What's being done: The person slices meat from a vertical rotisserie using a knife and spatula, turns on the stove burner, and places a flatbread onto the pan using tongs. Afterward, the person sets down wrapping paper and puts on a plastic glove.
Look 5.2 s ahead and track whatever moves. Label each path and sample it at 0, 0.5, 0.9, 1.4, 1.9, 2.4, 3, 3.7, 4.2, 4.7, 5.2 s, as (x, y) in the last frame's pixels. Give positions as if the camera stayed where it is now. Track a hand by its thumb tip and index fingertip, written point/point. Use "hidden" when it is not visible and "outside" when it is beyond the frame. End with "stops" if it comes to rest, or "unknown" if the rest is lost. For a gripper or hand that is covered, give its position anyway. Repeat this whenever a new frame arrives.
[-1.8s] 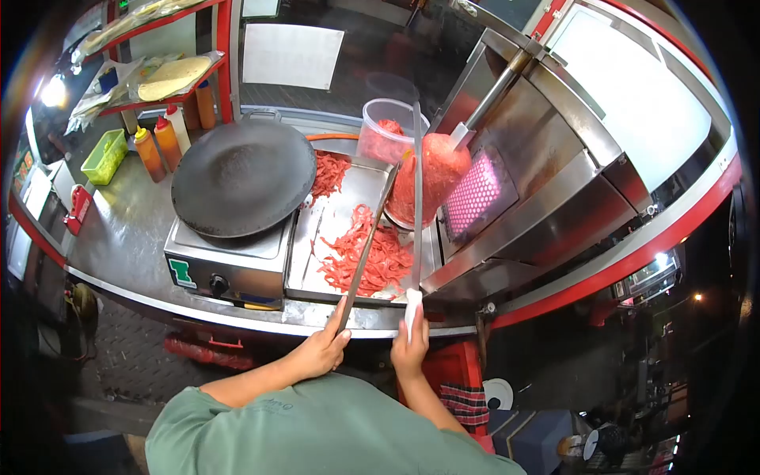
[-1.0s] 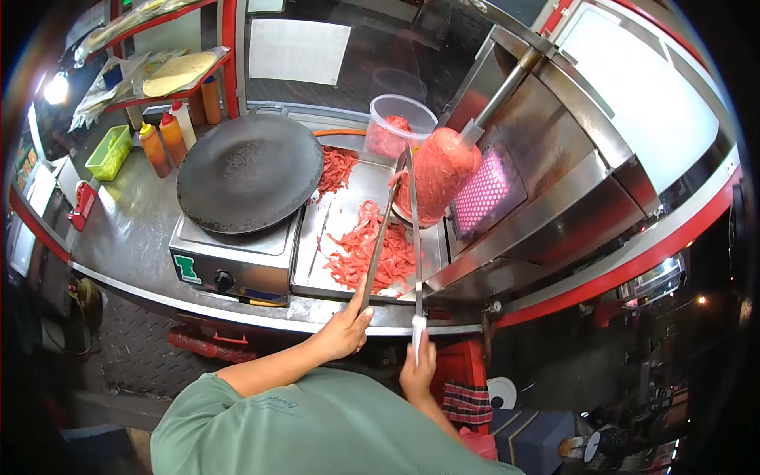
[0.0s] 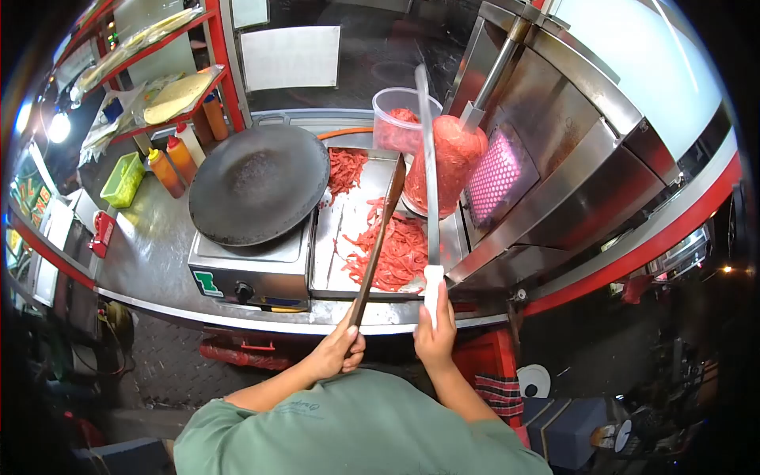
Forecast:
long knife with white handle: (432, 199) (443, 191) (438, 200) (433, 219) (433, 251) (432, 269) (428, 219) (445, 245) (438, 251) (431, 233) (424, 229)
long metal spatula: (378, 247) (384, 244) (388, 243) (390, 242) (395, 237) (393, 228) (377, 244) (387, 241) (391, 237) (394, 231) (394, 244)
left hand: (357, 329)/(358, 302) (362, 339)/(358, 304) (371, 331)/(364, 296) (383, 318)/(373, 283) (390, 305)/(377, 271) (392, 281)/(392, 257) (357, 315)/(362, 293) (373, 330)/(366, 294) (385, 319)/(372, 283) (391, 310)/(377, 275) (397, 294)/(383, 261)
right hand: (423, 310)/(439, 284) (432, 303)/(447, 281) (431, 315)/(445, 293) (431, 320)/(444, 299) (433, 346)/(444, 325) (436, 363)/(448, 341) (426, 323)/(440, 298) (430, 346)/(445, 326) (433, 348)/(446, 330) (434, 336)/(446, 315) (432, 320)/(444, 297)

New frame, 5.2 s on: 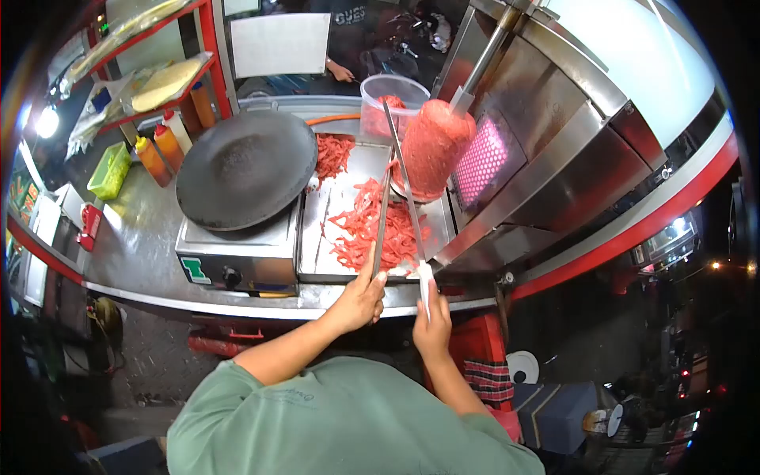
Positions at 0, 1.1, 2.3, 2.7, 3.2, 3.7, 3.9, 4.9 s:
long knife with white handle: (412, 211) (430, 196) (410, 210) (411, 240) (435, 195) (421, 189) (426, 243) (393, 249)
long metal spatula: (382, 226) (373, 229) (380, 223) (365, 229) (369, 231) (377, 226) (377, 226) (344, 228)
left hand: (386, 275)/(371, 243) (359, 320)/(350, 284) (381, 277)/(374, 248) (346, 294)/(354, 271) (346, 327)/(343, 291) (366, 315)/(355, 278) (372, 304)/(360, 268) (305, 279)/(311, 309)
right hand: (421, 303)/(432, 279) (420, 303)/(435, 280) (420, 303)/(430, 277) (423, 345)/(437, 319) (420, 300)/(437, 277) (420, 291)/(433, 267) (420, 339)/(434, 319) (412, 351)/(420, 325)

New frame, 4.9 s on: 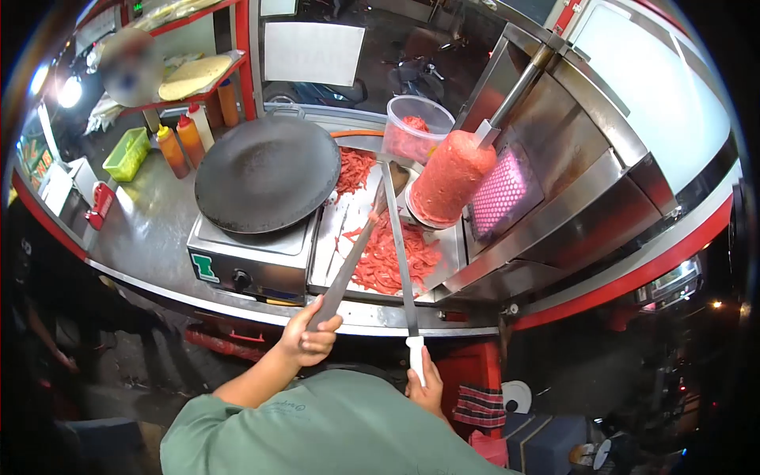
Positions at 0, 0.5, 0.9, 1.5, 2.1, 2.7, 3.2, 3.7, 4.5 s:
long knife with white handle: (404, 271) (392, 217) (380, 222) (379, 264) (418, 334) (394, 334) (427, 380) (432, 378) (385, 308)
long metal spatula: (360, 246) (354, 256) (346, 272) stops
left hand: (316, 292)/(319, 321) (340, 313)/(333, 275) (281, 344)/(279, 319) (291, 395)/(290, 394) (246, 288)/(236, 301) (240, 268)/(251, 288) (243, 273)/(247, 296) (242, 274)/(247, 295) (233, 270)/(239, 288)
right hand: (411, 371)/(422, 348) (393, 322)/(396, 301) (390, 317)/(385, 299) (382, 346)/(381, 332) (421, 409)/(417, 399) (411, 406)/(407, 396) (461, 439)/(454, 429) (460, 439)/(453, 431) (383, 319)/(379, 311)

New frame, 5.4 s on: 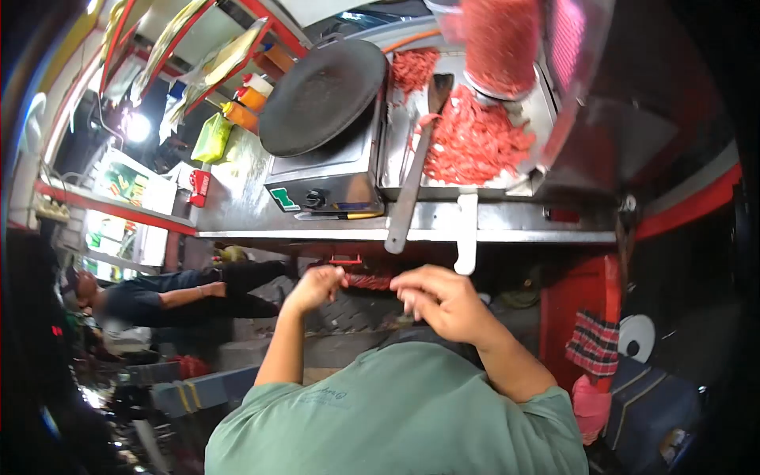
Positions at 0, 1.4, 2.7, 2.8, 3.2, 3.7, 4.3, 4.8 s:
metal tongs: hidden (433, 122) (236, 62) (232, 60) (236, 61) (328, 92) (265, 126) (252, 222)
large round flatbread: (235, 50) (235, 50) (235, 50) (234, 55) (235, 54) (310, 92) (308, 106) (308, 106)
left hand: (342, 269)/(344, 285) (365, 299)/(366, 301) (281, 321)/(284, 327) (278, 313)/(282, 320) (284, 285)/(288, 290) (292, 317)/(294, 320) (249, 260)/(261, 254) (134, 115)/(142, 113)
right hand: (407, 293)/(396, 286) (445, 136)/(442, 135) (231, 55)/(240, 64) (229, 56)/(239, 64) (230, 54)/(236, 61) (329, 80)/(335, 94) (273, 156)/(280, 131) (257, 251)/(264, 231)

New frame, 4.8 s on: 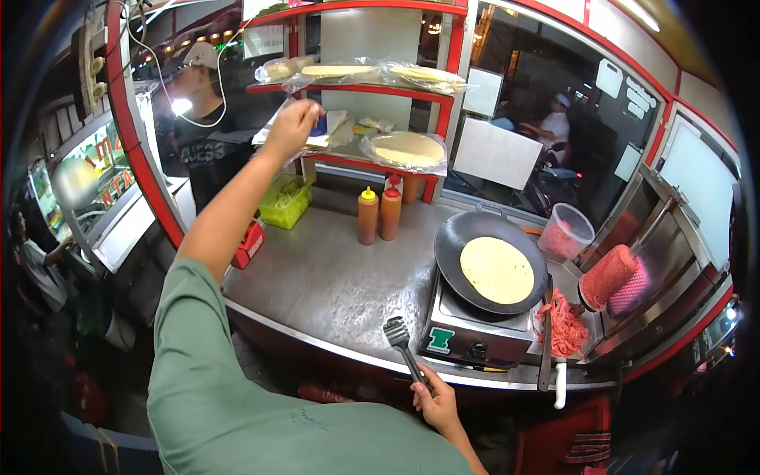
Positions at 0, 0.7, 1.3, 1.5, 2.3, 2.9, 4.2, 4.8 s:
metal tongs: (406, 351) (396, 356) (387, 341) (385, 326) (379, 325) (375, 327) stops
smaller round flatbread: (336, 70) (336, 70) (345, 69) (342, 70) (275, 61) (428, 182) (474, 125) (420, 158)
left hand: (317, 107)/(319, 114) (337, 72)/(334, 69) (334, 67)/(337, 63) (331, 70)/(344, 63) (261, 54)/(261, 52) (418, 149)/(424, 154) (470, 114)/(473, 112) (399, 148)/(392, 158)
right hand: (414, 385)/(417, 365) (401, 385)/(406, 367) (393, 369)/(397, 354) (391, 353)/(400, 334) (382, 352)/(396, 333) (381, 355)/(393, 335) stops

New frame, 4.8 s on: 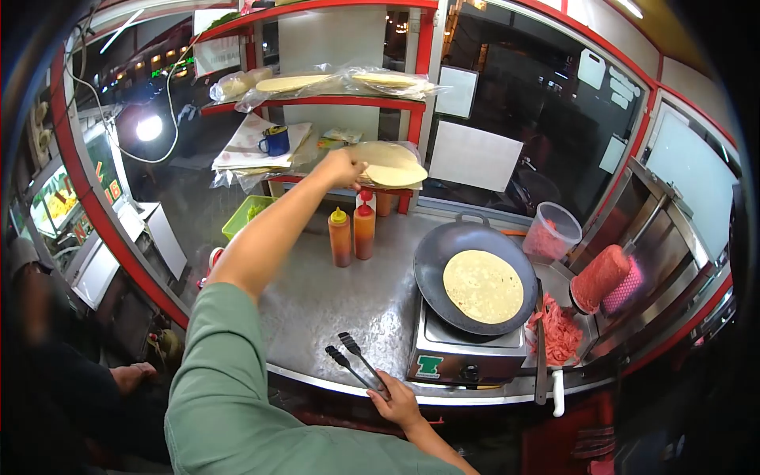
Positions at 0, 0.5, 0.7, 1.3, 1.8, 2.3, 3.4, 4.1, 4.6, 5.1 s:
metal tongs: (357, 366) (357, 366) (357, 364) (357, 366) (356, 367) (354, 368) (354, 370) (571, 337) (561, 333) (561, 333)
blue enamel mug: (277, 141) (277, 141) (277, 141) (278, 138) (279, 136) (324, 147) (318, 152) stops
stack of white printed wrapping paper: (258, 147) (258, 147) (258, 147) (258, 147) (258, 147) (258, 147) (278, 139) (335, 330) (341, 329) (341, 328)
left hand: (368, 163)/(360, 174) (302, 146)/(298, 134) (337, 153)/(334, 149) (322, 165)/(320, 169) (285, 133)/(248, 108) (336, 149)/(305, 114) (239, 164)/(245, 141) (348, 366)/(358, 349) (391, 345)/(382, 340) (284, 134)/(287, 126)
right hand: (367, 392)/(378, 369) (367, 392)/(378, 372) (366, 390)/(380, 369) (367, 391)/(380, 371) (366, 393)/(379, 371) (366, 392)/(379, 372) (366, 396)/(379, 374) (570, 348)/(578, 343) (562, 364)/(564, 353) (383, 421)/(381, 419)

